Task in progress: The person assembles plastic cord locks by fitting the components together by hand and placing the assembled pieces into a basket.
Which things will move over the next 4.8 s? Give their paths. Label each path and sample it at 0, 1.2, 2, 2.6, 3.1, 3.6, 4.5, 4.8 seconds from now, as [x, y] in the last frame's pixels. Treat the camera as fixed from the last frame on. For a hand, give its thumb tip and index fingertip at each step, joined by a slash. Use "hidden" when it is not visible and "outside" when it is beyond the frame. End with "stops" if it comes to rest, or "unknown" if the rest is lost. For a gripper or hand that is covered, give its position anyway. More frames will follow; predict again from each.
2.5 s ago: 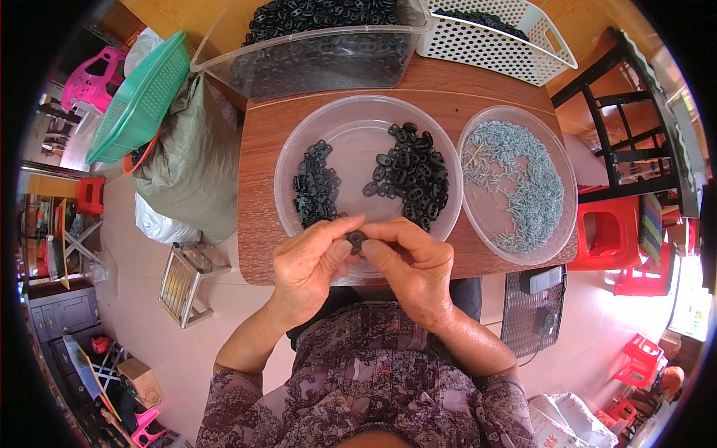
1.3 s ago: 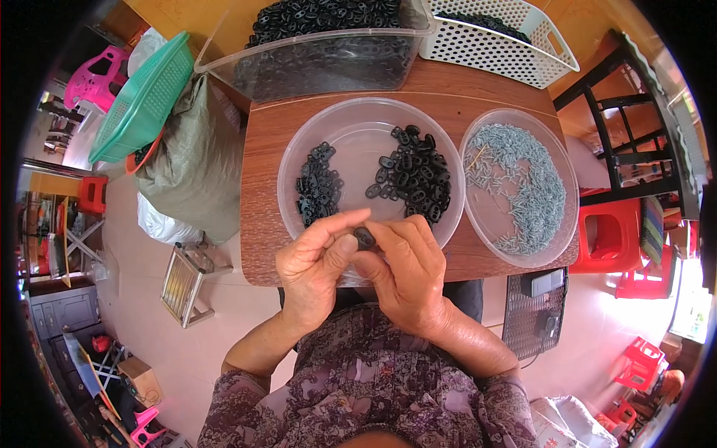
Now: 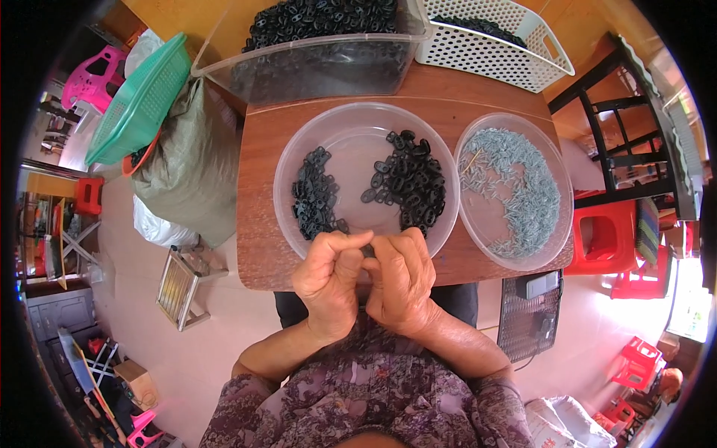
small black cord lock plunger: hidden hidden hidden hidden hidden [379, 233] [301, 230] [303, 232]
small metal spring: hidden hidden [457, 212] [453, 225] [391, 229] hidden hidden hidden
left hand: [357, 255]/[365, 235] [364, 210]/[370, 191] [369, 204]/[374, 193] [375, 198]/[383, 193] [388, 232]/[390, 208] [383, 247]/[380, 234] [299, 236]/[301, 223] [301, 236]/[302, 224]
right hand: [369, 256]/[374, 238] [478, 144]/[477, 136] [470, 211]/[469, 200] [464, 227]/[461, 217] [400, 235]/[400, 227] [395, 233]/[391, 234] [356, 200]/[349, 197] [353, 204]/[346, 201]

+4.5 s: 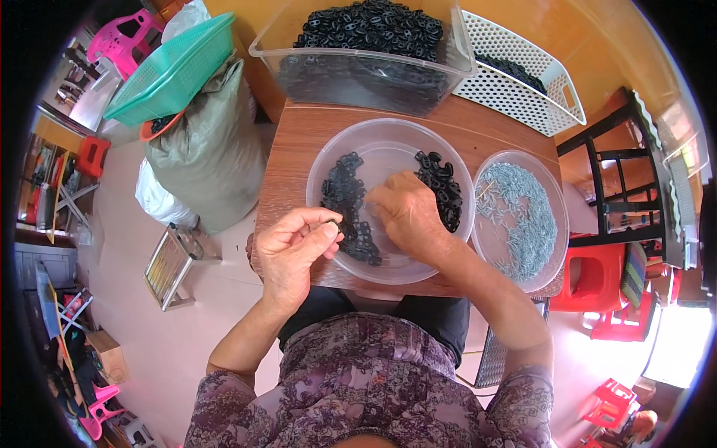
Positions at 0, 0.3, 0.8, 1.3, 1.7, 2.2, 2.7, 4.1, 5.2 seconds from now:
small black cord lock plunger: [333, 222] [333, 224] [343, 228] [337, 222] [338, 223] [339, 224] [340, 220] [377, 237] hidden
left hand: [330, 226]/[333, 216] [332, 227]/[333, 216] [339, 228]/[342, 220] [331, 219]/[336, 216] [331, 218]/[336, 215] [332, 221]/[338, 215] [335, 218]/[338, 213] [375, 242]/[377, 230] [368, 211]/[374, 193]
right hand: [380, 206]/[375, 201] [376, 208]/[371, 204] [370, 209]/[374, 206] [384, 205]/[378, 203] [396, 202]/[391, 200] [397, 152]/[393, 144] [393, 154]/[395, 150] [386, 240]/[387, 219] [432, 204]/[431, 196]

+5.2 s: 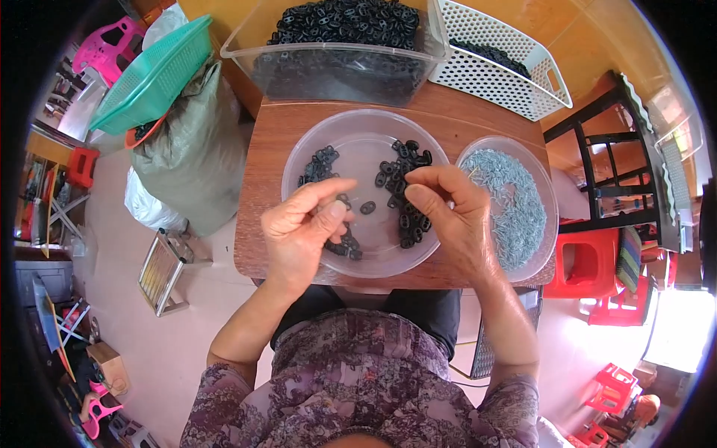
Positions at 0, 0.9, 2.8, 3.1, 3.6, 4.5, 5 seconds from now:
black oval cord lock shell: [367, 207] [354, 222] [375, 226] [375, 226] [366, 235] [366, 237] [368, 242]
small black cord lock plunger: hidden [342, 205] [361, 237] [369, 248] [367, 247] hidden hidden
left hand: [343, 205]/[349, 186] [340, 208]/[340, 195] [350, 235]/[351, 226] [362, 248]/[358, 217] [361, 246]/[356, 215] [359, 245]/[363, 222] [362, 248]/[365, 225]
right hand: [410, 194]/[409, 187] [356, 231]/[366, 224] [388, 232]/[382, 217] [388, 228]/[380, 217] [378, 237]/[371, 225] [368, 256]/[377, 229] [369, 253]/[376, 229]

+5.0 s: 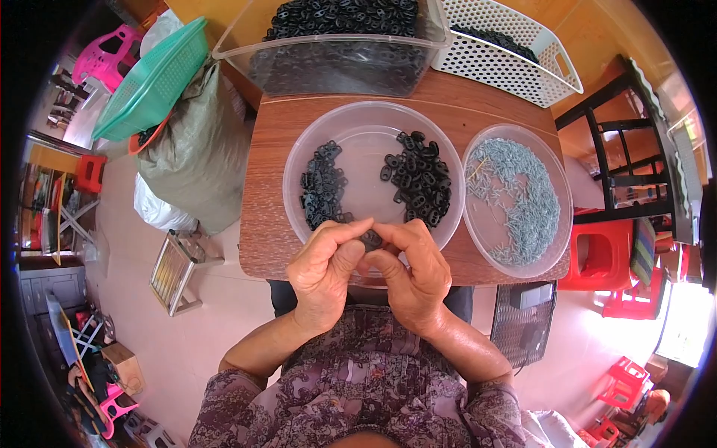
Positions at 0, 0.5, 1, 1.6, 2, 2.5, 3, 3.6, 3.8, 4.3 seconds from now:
black oval cord lock shell: [371, 240] [370, 240] [365, 235] [378, 251] [390, 268] [400, 237] hidden hidden hidden hidden
left hand: [365, 246]/[368, 222] [363, 244]/[365, 226] [357, 238]/[357, 219] [370, 260]/[374, 230] [378, 263]/[388, 250] [386, 238]/[391, 229] [379, 169]/[382, 154] [387, 202]/[396, 184] [381, 143]/[388, 133] [379, 161]/[387, 157]
right hand: [373, 251]/[380, 226] [373, 243]/[376, 226] [369, 252]/[376, 227] [372, 263]/[389, 239] [384, 274]/[402, 264] [408, 248]/[417, 240] [529, 78]/[531, 71] [531, 194]/[526, 187] [527, 201]/[525, 193] [514, 214]/[513, 206]

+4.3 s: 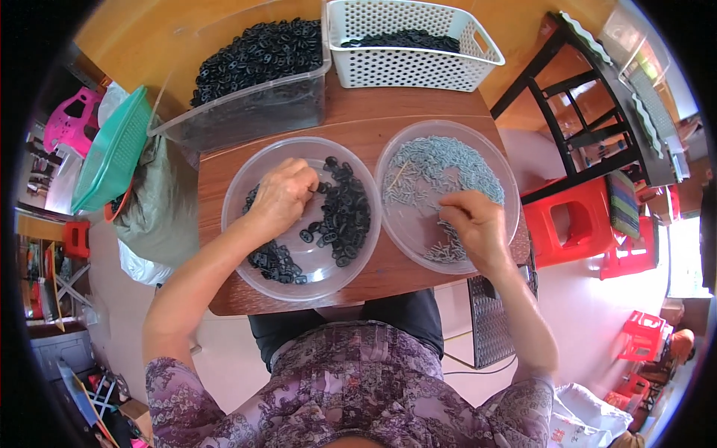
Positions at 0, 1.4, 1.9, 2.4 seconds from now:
small metal spring: hidden [341, 260] [331, 281] [355, 280]
left hand: [306, 192]/[309, 188] [340, 250]/[342, 245] [327, 271]/[328, 262] [314, 197]/[322, 181]
right hand: [448, 210]/[445, 203] [351, 257]/[352, 255] [341, 284]/[341, 279] [363, 282]/[365, 279]

